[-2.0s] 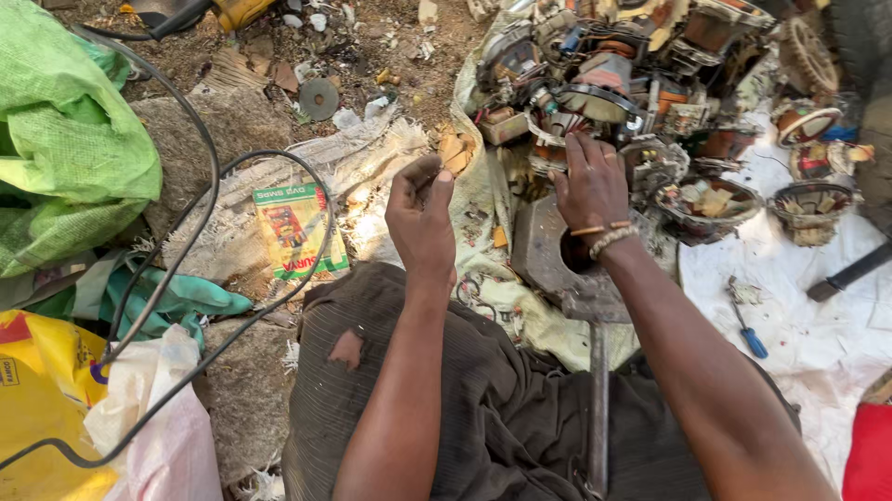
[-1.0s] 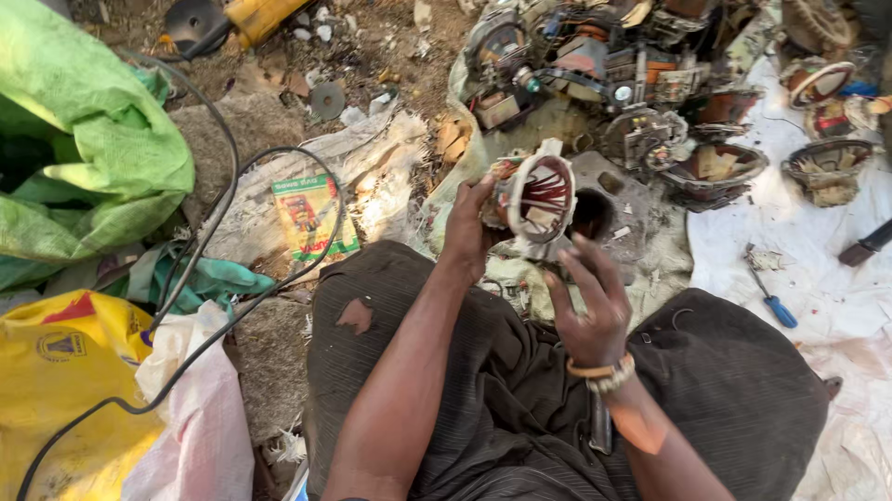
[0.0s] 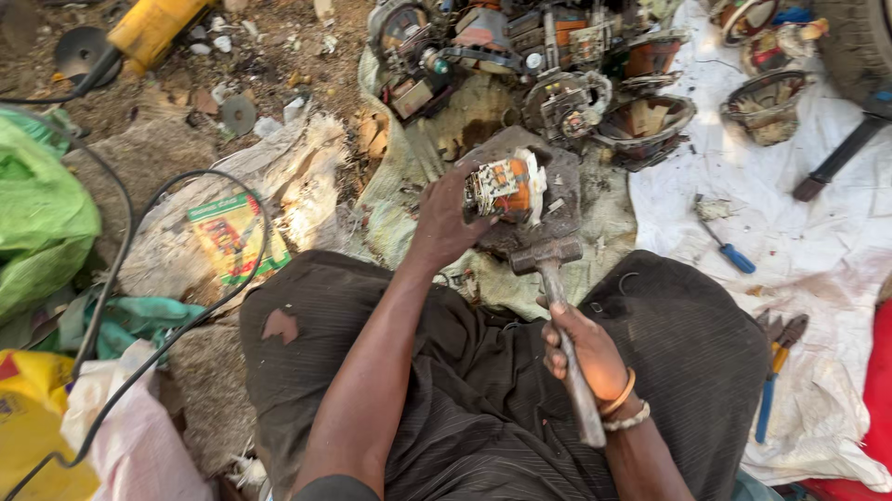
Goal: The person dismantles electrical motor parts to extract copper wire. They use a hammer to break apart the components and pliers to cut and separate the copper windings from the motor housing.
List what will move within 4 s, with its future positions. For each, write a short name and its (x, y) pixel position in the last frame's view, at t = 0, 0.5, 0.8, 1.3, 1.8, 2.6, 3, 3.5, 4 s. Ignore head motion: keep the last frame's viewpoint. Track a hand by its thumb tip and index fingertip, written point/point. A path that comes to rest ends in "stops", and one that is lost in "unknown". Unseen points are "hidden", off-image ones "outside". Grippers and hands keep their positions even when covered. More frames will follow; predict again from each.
copper coil yoke with white plastic frame: (507, 189) (507, 189) (506, 190) (501, 188) (537, 190) (507, 195) stops
metal hammer: (562, 317) (771, 282) (625, 241) (577, 232) (524, 341) (509, 354) stops
blue-handled screwdriver: (728, 250) (728, 250) (728, 250) (728, 250) (728, 250) (715, 258) (782, 251) (552, 270) (532, 241)
left hand: (496, 223)/(476, 162) (488, 227)/(473, 164) (485, 222)/(472, 155) (489, 226)/(476, 165) (528, 213)/(512, 165) (504, 229)/(486, 166) (505, 237)/(479, 166) stops
right hand: (561, 306)/(537, 302) (724, 266)/(693, 268) (611, 253)/(603, 244) (562, 242)/(570, 239) (517, 337)/(512, 342) (712, 279)/(735, 258) (787, 257)/(795, 246) (545, 277)/(558, 262) (512, 241)/(524, 224)

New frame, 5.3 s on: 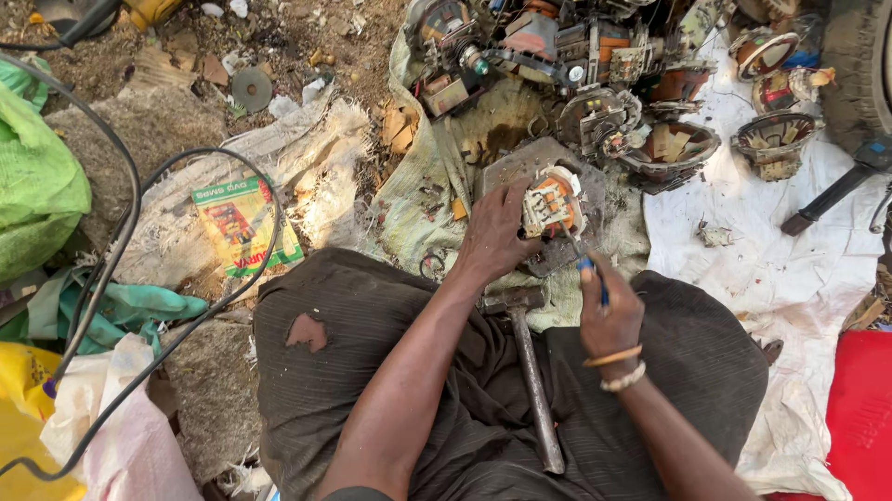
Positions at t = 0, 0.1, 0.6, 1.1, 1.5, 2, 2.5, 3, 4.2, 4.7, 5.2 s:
blue-handled screwdriver: (585, 263) (583, 285) (593, 240) (617, 215) (636, 288) stops
blue-handled cutting snips: hidden hidden hidden hidden hidden (729, 375) (855, 390) (584, 281) stops
left hand: (544, 251)/(527, 182) (542, 253)/(525, 183) (534, 252)/(526, 190) (545, 257)/(521, 171) (551, 235)/(542, 181) (544, 242)/(532, 188) (537, 196)/(534, 190) (539, 204)/(539, 191) (551, 208)/(546, 197) stops
right hand: (586, 273)/(592, 253) (583, 287)/(589, 267) (584, 248)/(592, 236) (607, 222)/(617, 222) (723, 283)/(709, 280) (706, 387)/(752, 399) (831, 442)/(816, 371) (596, 326)/(608, 274) (593, 329)/(613, 275) (589, 333)/(606, 289) (592, 332)/(614, 277)

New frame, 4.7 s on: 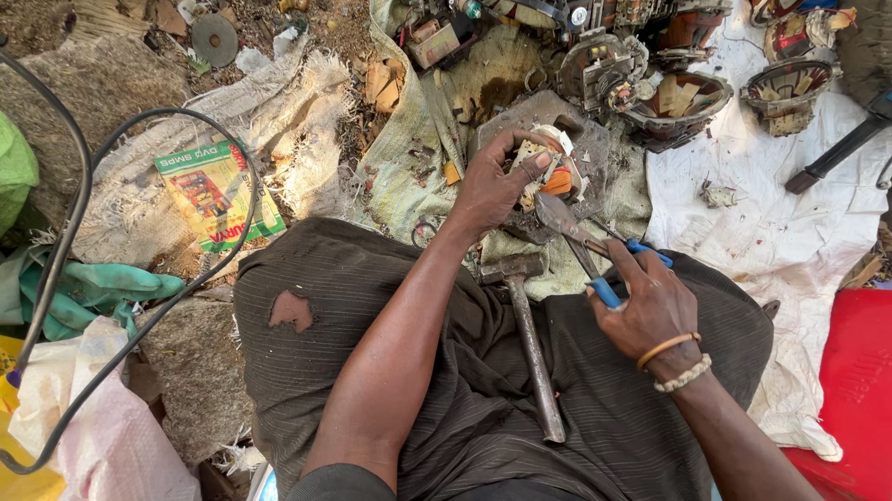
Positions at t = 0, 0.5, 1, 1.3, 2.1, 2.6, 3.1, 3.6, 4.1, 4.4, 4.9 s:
copper coil yoke with white plastic frame: (548, 167) (551, 168) (552, 165) (552, 165) (555, 164) (557, 167) (558, 168) (580, 170) (554, 173) stops
blue-handled cutting snips: (583, 242) (587, 240) (588, 238) (591, 238) (601, 230) (598, 228) (583, 245) (631, 252) (619, 232) (620, 244) (596, 240)
left hand: (552, 160)/(550, 150) (552, 159)/(548, 149) (555, 162)/(550, 151) (555, 162)/(550, 151) (551, 164)/(544, 151) (557, 164)/(551, 154) (540, 153)/(535, 139) (566, 191)/(568, 173) (556, 169)/(556, 163) (553, 165)/(556, 159) (549, 162)/(551, 158)
right hand: (592, 296)/(610, 251) (595, 295)/(619, 238) (597, 292)/(621, 235) (601, 284)/(619, 234) (621, 282)/(638, 223) (618, 272)/(619, 219) (580, 293)/(576, 273) (648, 317)/(670, 254) (638, 286)/(653, 232) (643, 299)/(655, 242) (613, 290)/(629, 235)

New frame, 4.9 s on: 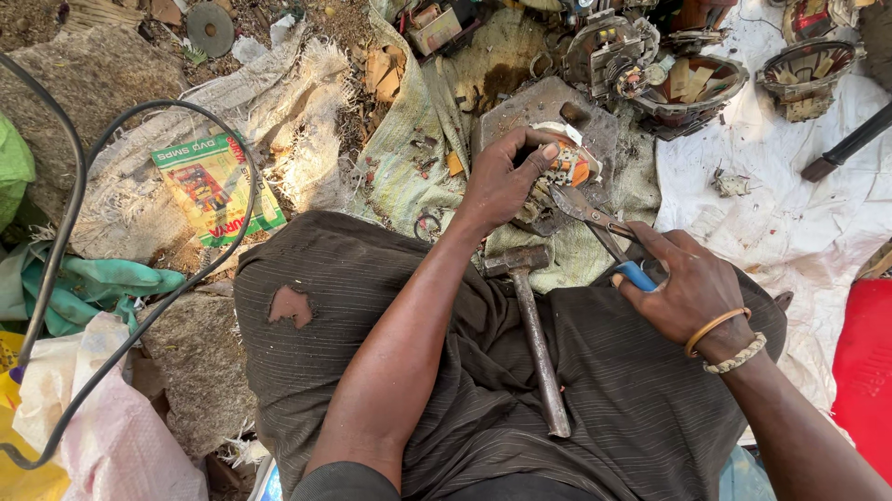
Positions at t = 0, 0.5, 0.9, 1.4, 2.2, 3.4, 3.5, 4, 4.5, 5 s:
blue-handled cutting snips: (602, 231) (602, 230) (584, 283) (639, 230) (611, 164) (594, 158) (592, 156) (611, 143) (606, 144) (599, 156)
small circuit board with wires: hidden hidden hidden hidden (542, 149) (532, 133) (532, 131) (531, 132) (527, 132) (517, 125)
left hand: (555, 151)/(557, 147) (543, 147)/(546, 151) (571, 175)/(563, 150) (548, 146)/(542, 139) (543, 142)/(547, 131) (508, 122)/(516, 118) (509, 123)/(518, 119) (497, 119)/(510, 116) (492, 119)/(509, 116) (493, 114)/(496, 118)
right hand: (619, 282)/(637, 225) (620, 285)/(621, 233) (588, 339)/(589, 271) (663, 284)/(679, 219) (661, 213)/(655, 145) (648, 186)/(626, 128) (648, 185)/(630, 136) (681, 172)/(655, 114) (693, 166)/(655, 114) (652, 195)/(653, 138)

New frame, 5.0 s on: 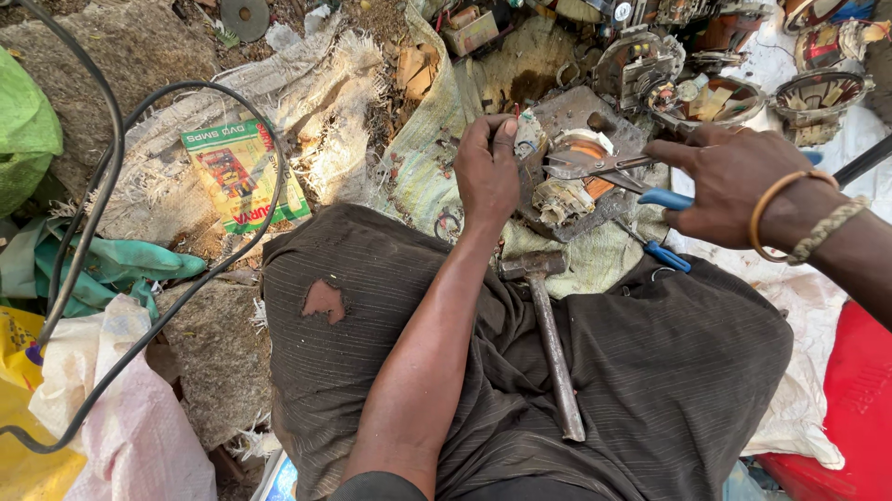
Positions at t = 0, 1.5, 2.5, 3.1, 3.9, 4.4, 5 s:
copper coil yoke with white plastic frame: (574, 175) (574, 175) (537, 210) (512, 154) (539, 164) (518, 167) (508, 163)
metal hammer: (548, 330) (548, 330) (562, 331) (636, 317) (744, 264) (623, 253) (616, 246)
blue-handled cutting snips: (613, 171) (787, 317) hidden hidden hidden hidden hidden
small circuit board with wires: (527, 136) hidden (832, 326) stops
left hand: (511, 125)/(513, 129) (621, 141)/(607, 114) (572, 241)/(557, 212) (520, 196)/(502, 156) (503, 204)/(505, 169) (498, 205)/(504, 171) (500, 213)/(499, 171)
right hand: (665, 212)/(667, 157) (755, 326)/(786, 316) (548, 375)/(562, 322) (603, 337)/(595, 324) (678, 301)/(672, 299) (586, 282)/(587, 271) (577, 271)/(580, 258)

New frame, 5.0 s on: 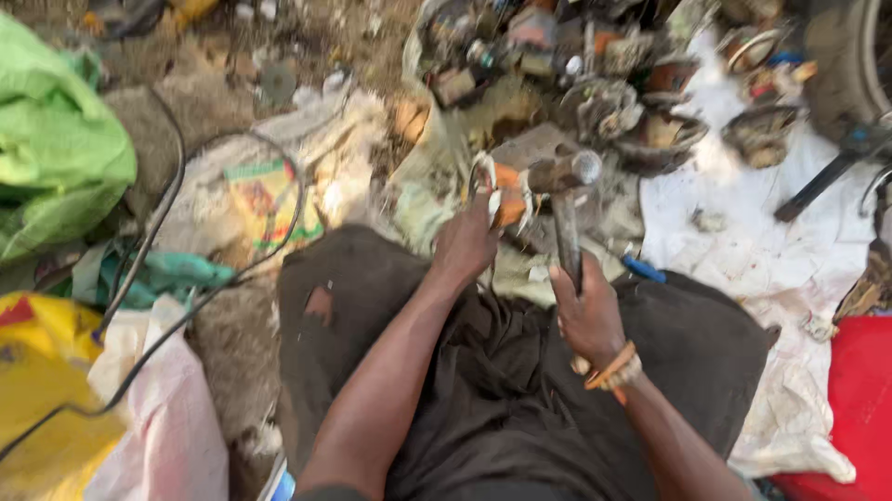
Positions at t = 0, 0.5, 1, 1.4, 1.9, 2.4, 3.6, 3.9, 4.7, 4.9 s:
copper coil yoke with white plastic frame: (503, 195) (503, 200) (490, 200) (445, 174) (441, 172) (452, 154) (471, 164) (520, 166) (555, 219) (562, 211)
metal hammer: (567, 237) (567, 238) (513, 334) (523, 317) stops
broken dark core fragments: hidden hidden (547, 203) (547, 203) (545, 205) (575, 266) hidden hidden hidden hidden
left hand: (491, 231)/(489, 196) (496, 236)/(491, 205) (483, 193)/(476, 193) (442, 167)/(440, 171) (444, 171)/(441, 170) (450, 156)/(443, 158) (463, 149)/(469, 163) (495, 147)/(500, 166) (550, 206)/(550, 169) (536, 195)/(541, 173)
right hand: (551, 270)/(557, 263) (548, 273)/(556, 264) (511, 335)/(506, 351) (543, 291)/(549, 279) (550, 205)/(561, 205) (562, 269)/(562, 267) outside (601, 216)/(613, 185) (603, 221)/(590, 209) (619, 220)/(609, 207)

